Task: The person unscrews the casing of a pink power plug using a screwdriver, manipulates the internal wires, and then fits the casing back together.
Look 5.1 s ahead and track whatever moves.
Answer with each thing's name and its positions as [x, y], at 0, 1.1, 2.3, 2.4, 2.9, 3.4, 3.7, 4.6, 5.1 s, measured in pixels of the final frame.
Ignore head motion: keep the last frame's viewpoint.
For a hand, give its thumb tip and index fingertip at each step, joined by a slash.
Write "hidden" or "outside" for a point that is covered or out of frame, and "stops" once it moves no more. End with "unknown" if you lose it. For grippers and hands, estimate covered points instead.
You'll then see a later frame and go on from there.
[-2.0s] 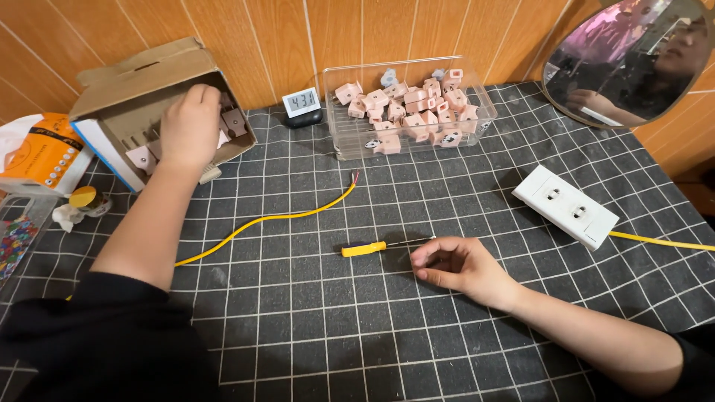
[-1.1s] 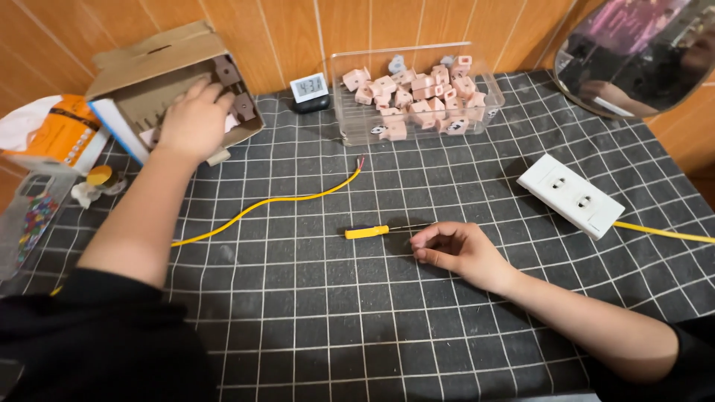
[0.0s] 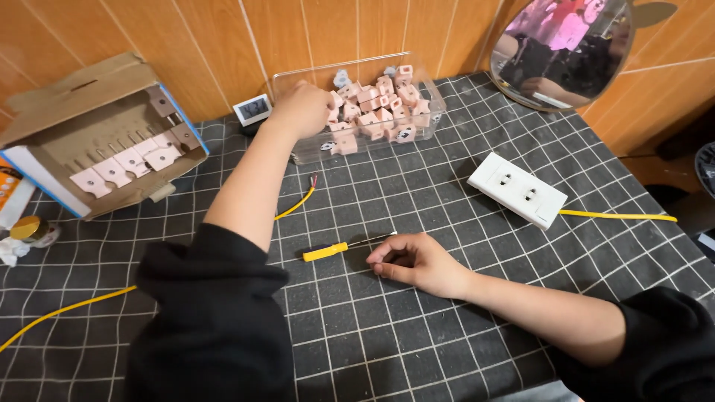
yellow and blue screwdriver: [340, 247] hidden [325, 216] [323, 215] [328, 230] [327, 234] [335, 244] [334, 224] [333, 227]
pink power plug casing: [334, 102] [369, 267] [388, 207] [389, 207] [394, 200] [391, 208] [390, 209] [402, 203] [401, 206]
left hand: [326, 112]/[330, 114] [363, 251]/[375, 246] [322, 222]/[325, 210] [320, 222]/[323, 210] [332, 235]/[334, 218] [322, 242]/[336, 232] [333, 254]/[351, 251] [328, 233]/[332, 200] [329, 233]/[340, 218]
right hand: [373, 269]/[370, 263] [370, 270]/[350, 262] [407, 205]/[385, 205] [407, 204]/[386, 203] [416, 200]/[396, 200] [414, 207]/[400, 208] [405, 216]/[399, 212] [407, 213]/[413, 204] [403, 214]/[408, 207]

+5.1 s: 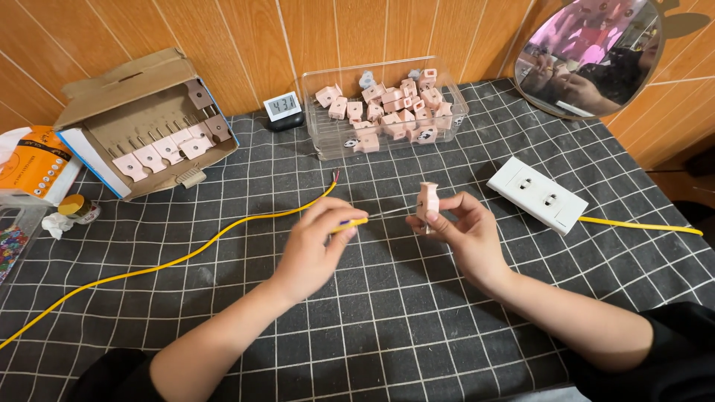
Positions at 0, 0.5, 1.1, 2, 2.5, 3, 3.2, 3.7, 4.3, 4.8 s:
left hand: [353, 226]/[365, 212] [347, 217]/[358, 208] [347, 215]/[356, 219] [358, 225]/[366, 203] [352, 225]/[362, 197] [345, 211]/[356, 204] [363, 230]/[368, 206] [354, 224]/[366, 203] [347, 212]/[358, 209] [347, 208]/[358, 217]

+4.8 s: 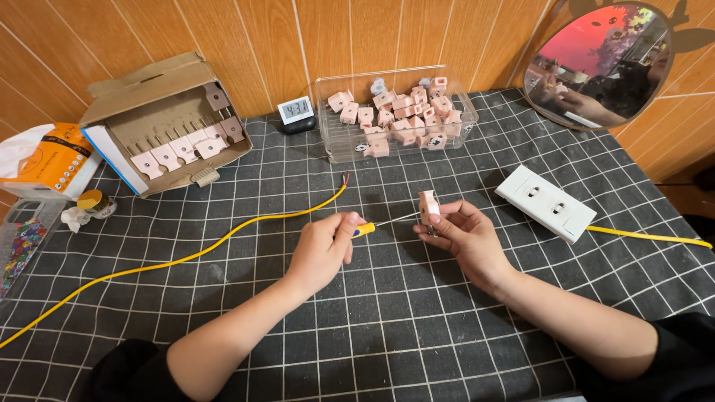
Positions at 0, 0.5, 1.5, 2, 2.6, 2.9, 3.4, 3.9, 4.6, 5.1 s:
pink power plug casing: [429, 208] [432, 208] [428, 213] [429, 212] [437, 197] [441, 194] stops
pink plug casing half: hidden hidden [455, 224] [455, 222] [470, 202] [470, 197] [464, 185] [449, 191] stops
metal plug prong: hidden hidden hidden hidden [450, 237] [450, 237] [450, 237] [450, 237] [434, 224] [425, 219]
right hand: [431, 216]/[433, 209] [431, 215]/[432, 201] [431, 207]/[415, 215] [430, 210]/[419, 220] [441, 200]/[439, 210] [447, 198]/[444, 203] [472, 191]/[466, 174] [446, 211]/[439, 202] [436, 236]/[442, 230] [425, 221]/[418, 215]

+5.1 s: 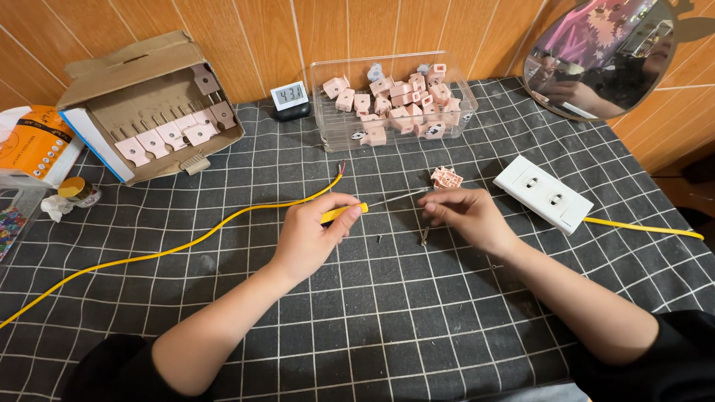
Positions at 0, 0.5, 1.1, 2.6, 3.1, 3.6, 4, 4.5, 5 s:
yellow and blue screwdriver: [360, 208] [359, 211] [363, 217] [365, 221] [367, 221] [352, 207] [352, 208] [351, 206] [360, 215]
metal plug prong: [425, 237] [425, 237] [425, 237] [425, 237] [425, 237] [425, 237] [423, 242] [423, 236] [432, 205]
left hand: [357, 209]/[359, 204] [358, 215]/[367, 205] [361, 220]/[369, 215] [360, 211]/[368, 210] [362, 209]/[370, 209] [341, 197]/[353, 195] [343, 198]/[354, 197] [341, 195]/[354, 197] [362, 219]/[368, 207]
right hand: [425, 209]/[418, 203] [437, 197]/[430, 189] [434, 204]/[425, 198] [432, 209]/[430, 201] [434, 205]/[433, 197] [428, 220]/[427, 216] [432, 243]/[429, 244] [424, 239]/[421, 235] [435, 205]/[426, 197]

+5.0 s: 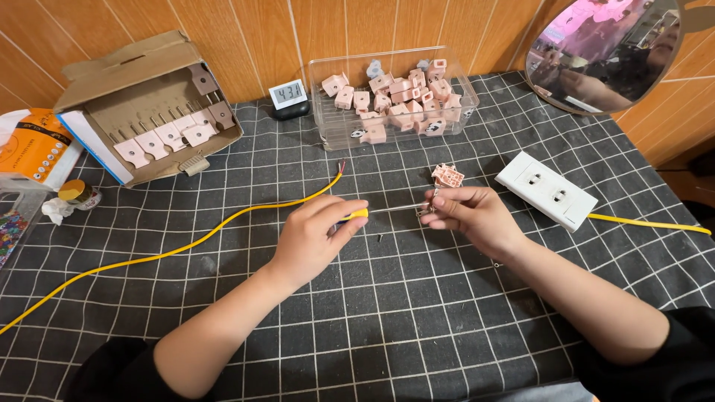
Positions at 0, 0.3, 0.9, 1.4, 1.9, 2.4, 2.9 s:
yellow and blue screwdriver: [360, 213] [362, 214] [364, 218] [364, 213] [362, 221] [354, 213] [378, 212]
metal plug prong: [432, 202] [432, 203] [435, 204] [432, 205] [433, 204] [433, 201] [413, 229]
left hand: [362, 217]/[367, 205] [361, 216]/[369, 208] [365, 225]/[372, 198] [361, 218]/[370, 197] [356, 212]/[364, 218] [353, 220]/[356, 206] [377, 246]/[380, 231]
right hand: [436, 202]/[427, 194] [435, 200]/[426, 193] [435, 204]/[431, 197] [433, 205]/[432, 199] [434, 203]/[431, 198] [436, 196]/[433, 192] [418, 233]/[413, 230]

